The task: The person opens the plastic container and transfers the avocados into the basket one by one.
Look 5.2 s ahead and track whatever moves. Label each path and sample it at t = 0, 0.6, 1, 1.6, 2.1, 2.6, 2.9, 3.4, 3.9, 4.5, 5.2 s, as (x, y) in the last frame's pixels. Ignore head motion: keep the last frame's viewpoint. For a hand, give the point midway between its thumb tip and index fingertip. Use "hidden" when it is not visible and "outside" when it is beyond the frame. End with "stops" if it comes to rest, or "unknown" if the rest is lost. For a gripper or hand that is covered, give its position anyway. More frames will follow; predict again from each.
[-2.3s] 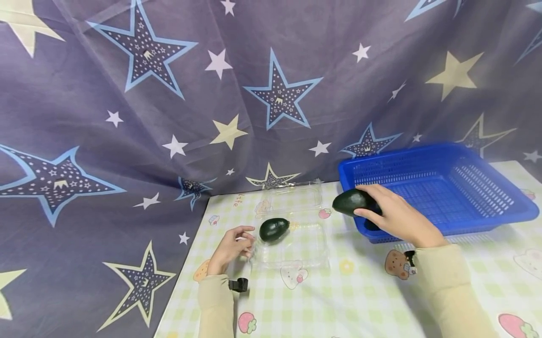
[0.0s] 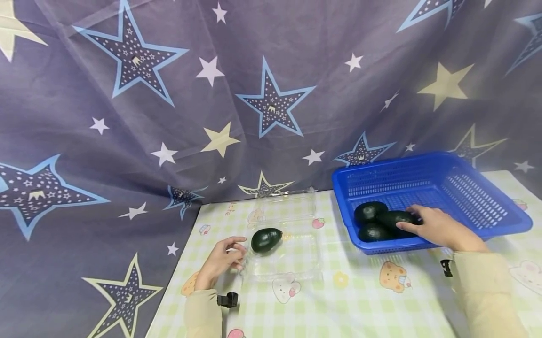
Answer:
right hand: (392, 217) (388, 215) (372, 209) (332, 211) (300, 214) (282, 219) (272, 222) (263, 225) (256, 230) (257, 242) (259, 242)

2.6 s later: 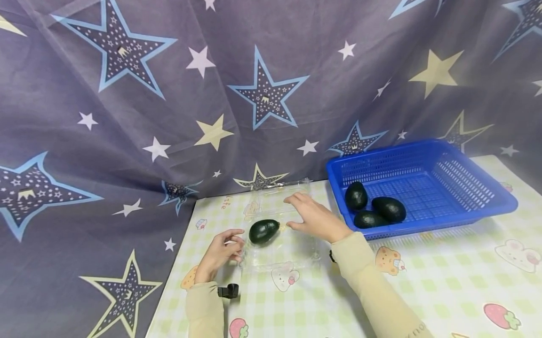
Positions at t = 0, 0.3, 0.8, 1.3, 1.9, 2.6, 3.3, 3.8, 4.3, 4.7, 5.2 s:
dark green avocado: (263, 232) (263, 232) (263, 232) (263, 232) (262, 233) (262, 236) (268, 220) (284, 209) (301, 196) (316, 191) (328, 186)
right hand: (278, 211) (269, 214) (260, 218) (253, 223) (254, 235) (257, 235) (262, 219) (277, 208) (292, 196) (306, 191) (319, 186)

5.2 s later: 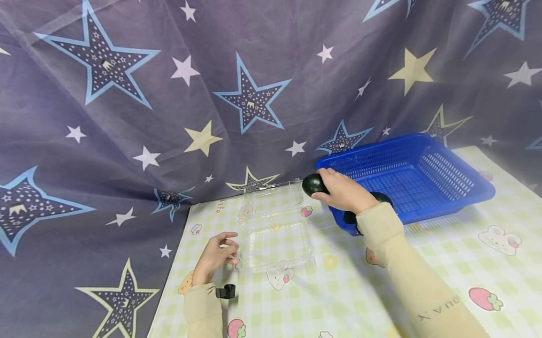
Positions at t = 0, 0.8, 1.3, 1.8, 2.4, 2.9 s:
dark green avocado: (316, 185) (341, 184) (355, 194) (364, 195) (370, 197) (371, 201)
right hand: (307, 185) (332, 183) (345, 189) (355, 189) (361, 195) (361, 198)

